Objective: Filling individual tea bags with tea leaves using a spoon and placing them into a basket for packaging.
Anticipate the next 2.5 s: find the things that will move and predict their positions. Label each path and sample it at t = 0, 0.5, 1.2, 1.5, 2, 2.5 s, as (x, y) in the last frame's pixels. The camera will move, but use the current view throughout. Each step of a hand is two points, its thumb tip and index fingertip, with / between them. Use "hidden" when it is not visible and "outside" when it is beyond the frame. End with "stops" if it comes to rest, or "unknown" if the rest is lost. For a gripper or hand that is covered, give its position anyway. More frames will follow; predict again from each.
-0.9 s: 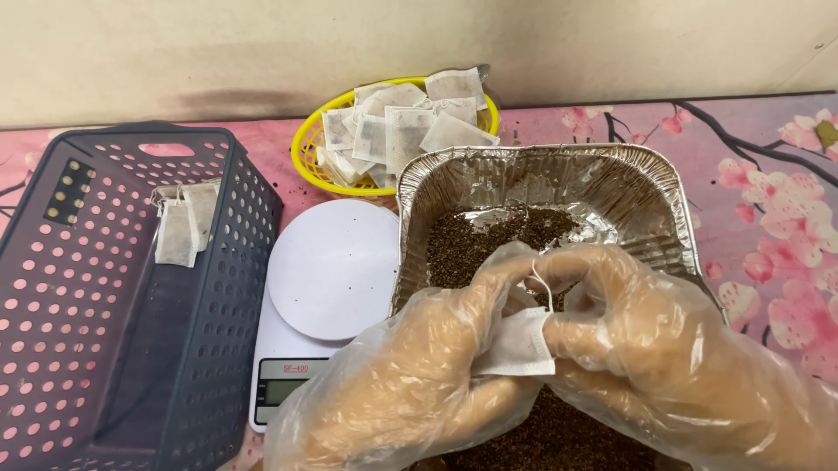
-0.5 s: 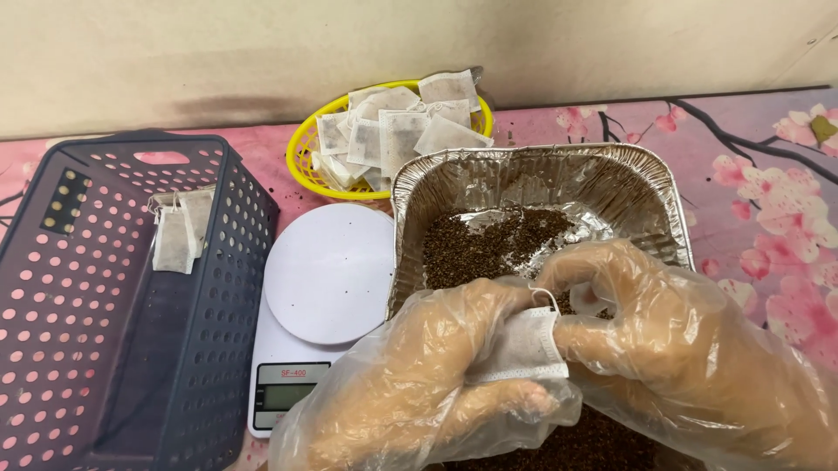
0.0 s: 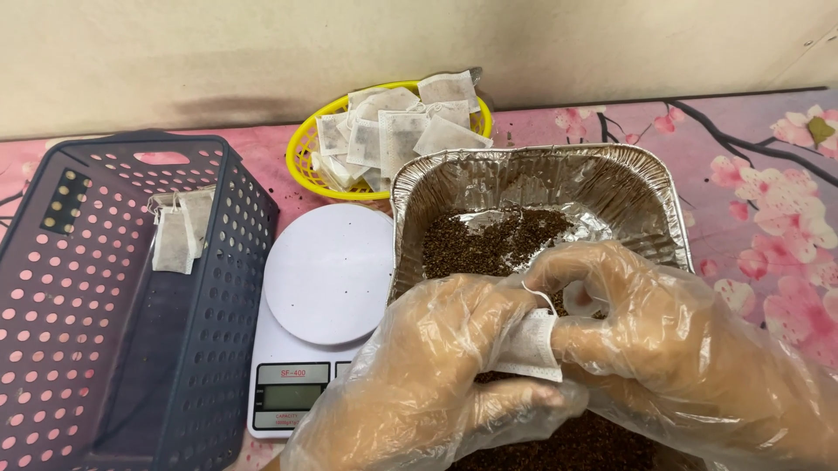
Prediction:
left hand: (556, 400)/(541, 294) (562, 409)/(527, 356) (557, 403)/(522, 359) (548, 389)/(534, 346) (544, 383)/(530, 335) (548, 348)/(549, 353)
right hand: (538, 349)/(525, 300) (550, 363)/(520, 324) (546, 349)/(511, 297) (551, 346)/(514, 290) (578, 339)/(540, 291) (538, 357)/(509, 298)

